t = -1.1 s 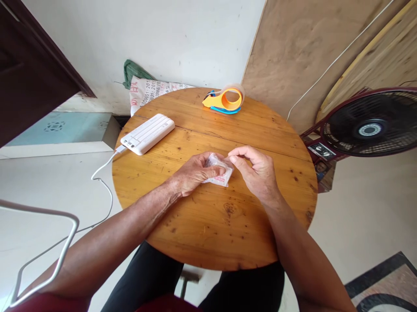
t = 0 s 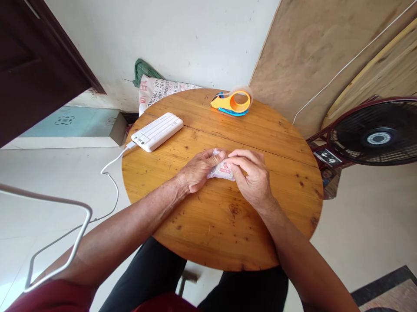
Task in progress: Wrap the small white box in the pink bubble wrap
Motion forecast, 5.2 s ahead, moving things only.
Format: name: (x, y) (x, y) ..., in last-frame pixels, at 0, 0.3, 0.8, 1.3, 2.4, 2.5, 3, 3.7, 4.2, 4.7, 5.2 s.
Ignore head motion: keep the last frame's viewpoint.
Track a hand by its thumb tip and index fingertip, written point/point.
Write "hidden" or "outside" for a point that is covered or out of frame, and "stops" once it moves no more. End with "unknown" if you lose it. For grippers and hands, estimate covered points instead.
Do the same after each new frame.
left hand: (231, 152)/(228, 157) (224, 146)/(224, 150) (226, 145)/(228, 146) (229, 149)/(229, 150) (234, 156)/(231, 158) (233, 156)/(230, 159) (229, 150)/(229, 154) (226, 163)/(232, 163) (227, 166)/(232, 165) stops
right hand: (232, 161)/(224, 165) (222, 170)/(216, 160) (236, 168)/(241, 143) (232, 169)/(236, 145) (237, 163)/(230, 167) (236, 165)/(229, 169) (227, 174)/(224, 163) (230, 178)/(230, 171) (237, 174)/(234, 163) (234, 173)/(232, 173) (238, 172)/(230, 175)

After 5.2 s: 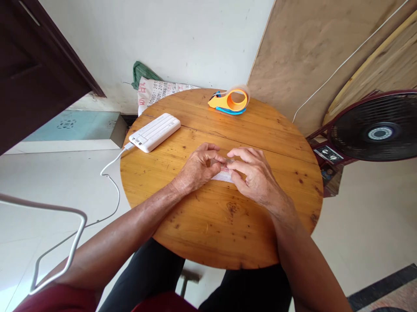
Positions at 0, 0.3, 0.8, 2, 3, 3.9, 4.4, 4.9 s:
left hand: (226, 164)/(227, 165) (222, 164)/(226, 165) (224, 165)/(227, 164) (212, 158)/(214, 149) (221, 159)/(218, 155) (224, 165)/(223, 156) stops
right hand: (235, 170)/(227, 174) (242, 158)/(235, 161) (231, 163)/(225, 164) (241, 155)/(234, 156) (243, 154)/(237, 157) (233, 161)/(230, 163) (232, 168)/(226, 169) (240, 160)/(233, 162)

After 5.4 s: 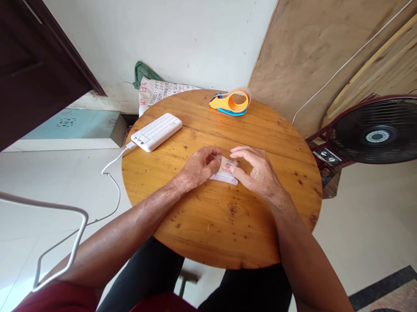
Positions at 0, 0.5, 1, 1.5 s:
right hand: (233, 167)/(230, 160) (230, 167)/(230, 161) (237, 159)/(232, 162) (236, 160)/(232, 149)

